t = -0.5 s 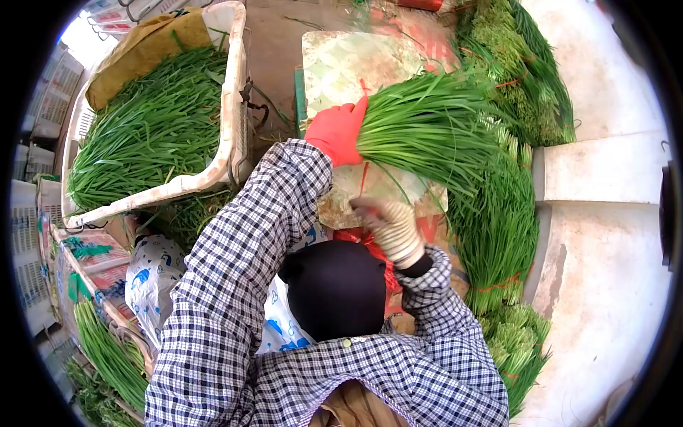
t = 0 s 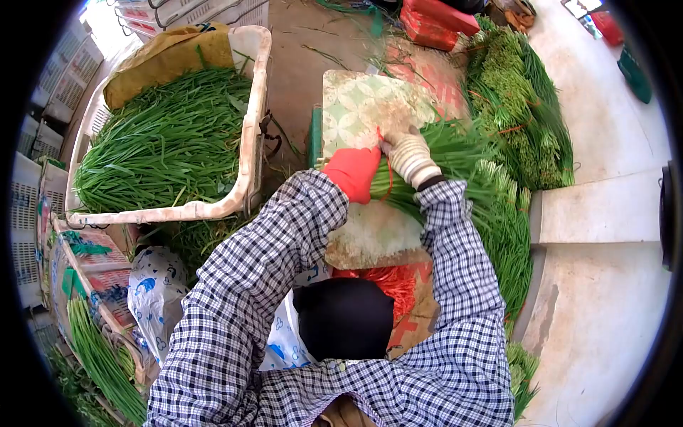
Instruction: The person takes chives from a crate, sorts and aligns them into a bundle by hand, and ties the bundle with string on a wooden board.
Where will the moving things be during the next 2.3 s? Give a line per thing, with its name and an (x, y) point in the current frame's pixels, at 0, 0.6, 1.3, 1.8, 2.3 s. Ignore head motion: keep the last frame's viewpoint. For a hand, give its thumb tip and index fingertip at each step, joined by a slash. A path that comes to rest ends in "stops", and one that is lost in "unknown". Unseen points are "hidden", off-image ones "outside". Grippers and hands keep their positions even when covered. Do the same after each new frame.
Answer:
left hand: (368, 196)/(373, 154) (386, 141)/(375, 136) (387, 141)/(389, 131) (390, 139)/(390, 135) (385, 145)/(390, 134)
right hand: (381, 143)/(387, 141) (385, 146)/(390, 150) stops

